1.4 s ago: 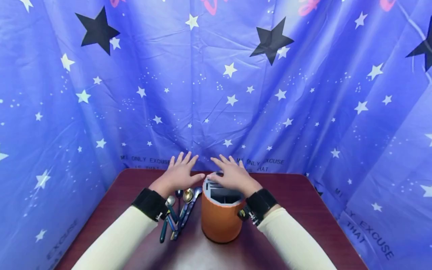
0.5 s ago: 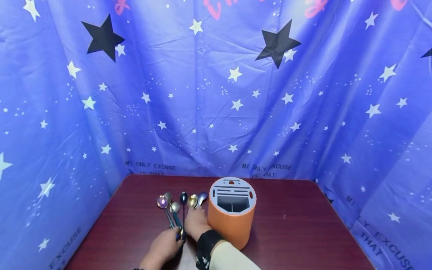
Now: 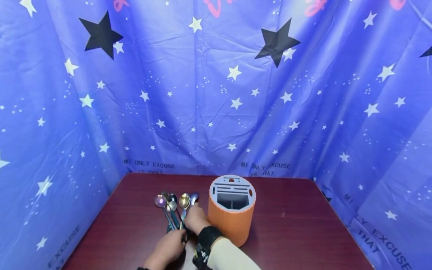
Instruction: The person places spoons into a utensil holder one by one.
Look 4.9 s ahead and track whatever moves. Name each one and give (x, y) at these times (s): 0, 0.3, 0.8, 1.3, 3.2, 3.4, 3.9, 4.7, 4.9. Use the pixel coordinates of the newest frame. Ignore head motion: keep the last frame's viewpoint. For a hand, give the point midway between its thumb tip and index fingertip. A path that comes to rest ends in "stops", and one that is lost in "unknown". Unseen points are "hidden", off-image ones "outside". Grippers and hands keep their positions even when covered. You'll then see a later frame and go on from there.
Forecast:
silver spoon with dark patterned handle: (192, 204) (188, 205) (187, 188) (215, 168) (233, 189) stops
slim gold spoon: (184, 211) (184, 211) (184, 211) (184, 211) (184, 211) (184, 211) (187, 198) (187, 207) (187, 208)
left hand: (186, 242) (189, 241) (191, 222) (211, 201) unknown
right hand: (193, 216) (191, 223) (186, 197) (211, 163) (185, 222) (186, 230) (187, 238) stops

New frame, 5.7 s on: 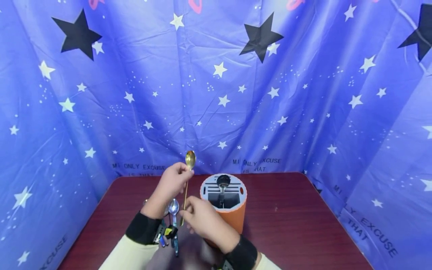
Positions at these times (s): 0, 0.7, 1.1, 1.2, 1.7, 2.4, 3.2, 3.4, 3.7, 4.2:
slim gold spoon: (186, 186) (214, 175) (206, 183) stops
silver spoon with green patterned handle: (175, 227) (175, 227) (175, 227) (175, 227) (174, 226) (178, 231) (169, 233) (170, 233) (168, 220) (192, 185)
left hand: (194, 174) (213, 168) (202, 192) (199, 203) (178, 245) (178, 249) (179, 248) (179, 249) (185, 235) (202, 216)
right hand: (185, 213) (214, 189) (198, 197) (191, 202) (177, 217) (177, 224) (178, 234) (178, 234) (171, 219) (190, 185)

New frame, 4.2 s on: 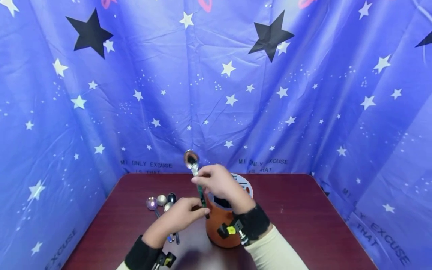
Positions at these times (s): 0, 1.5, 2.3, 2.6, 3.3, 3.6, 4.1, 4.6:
silver spoon with green patterned handle: (198, 184) (216, 187) stops
gold spoon with dark green handle: (169, 215) (169, 215) (174, 216) (177, 219) (176, 220) (182, 208) (203, 190) (221, 175)
left hand: (207, 215) (178, 221) (179, 225) (181, 225) (179, 214) (186, 197) (211, 191) (227, 183)
right hand: (196, 184) (178, 225) (183, 230) (187, 234) (182, 245) (185, 237) (205, 215) (227, 196)

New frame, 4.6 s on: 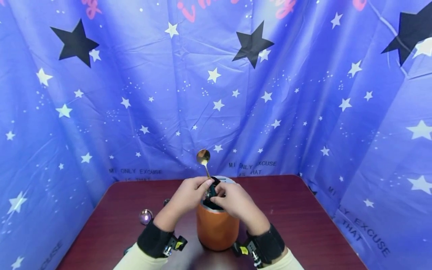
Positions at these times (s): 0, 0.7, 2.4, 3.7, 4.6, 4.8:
gold spoon with dark green handle: (209, 177) hidden (218, 204) (218, 204) hidden hidden
long rose-gold spoon: (152, 210) (152, 210) hidden (179, 204) (231, 175) (234, 176)
left hand: (215, 185) (190, 208) (158, 247) (185, 188) (225, 204) (226, 201)
right hand: (215, 198) (188, 217) (165, 250) (179, 210) (232, 162) (237, 160)

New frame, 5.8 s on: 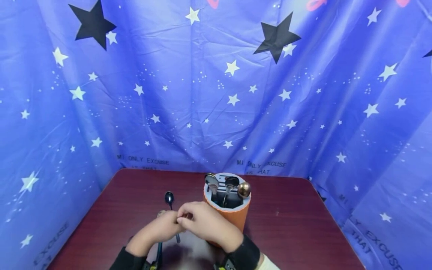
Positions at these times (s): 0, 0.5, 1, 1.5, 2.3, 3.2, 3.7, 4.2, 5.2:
iridescent purple spoon: (162, 235) (164, 236) (168, 242) (164, 238) (183, 193) (203, 187) (212, 184) stops
long black spoon: (173, 214) (173, 214) (173, 214) (173, 214) (173, 214) (173, 214) (173, 214) (173, 214) (161, 217)
left hand: (193, 225) (168, 239) (172, 248) (165, 243) (176, 181) (201, 175) (178, 214) (168, 244) (169, 248)
right hand: (180, 222) (177, 233) (179, 247) (182, 242) (201, 204) (212, 192) (182, 217) (168, 232) (179, 243)

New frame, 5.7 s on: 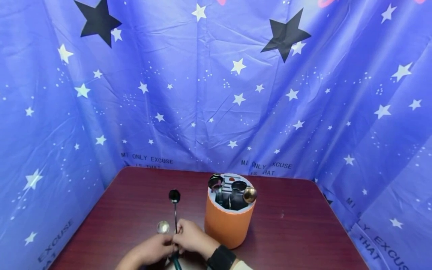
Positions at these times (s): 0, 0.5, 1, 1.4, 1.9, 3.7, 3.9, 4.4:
long black spoon: (175, 219) (186, 214) (224, 186) (232, 180) (231, 178) (218, 186) stops
gold spoon with dark green handle: (171, 248) (171, 248) (171, 248) (171, 248) hidden (180, 258) (179, 257) (181, 238)
left hand: (180, 250) (189, 238) (213, 221) (218, 215) (225, 205) (182, 264) (177, 262) (179, 246)
right hand: (178, 240) (185, 209) (227, 174) (236, 168) (235, 165) (193, 265) (196, 261) (195, 236)

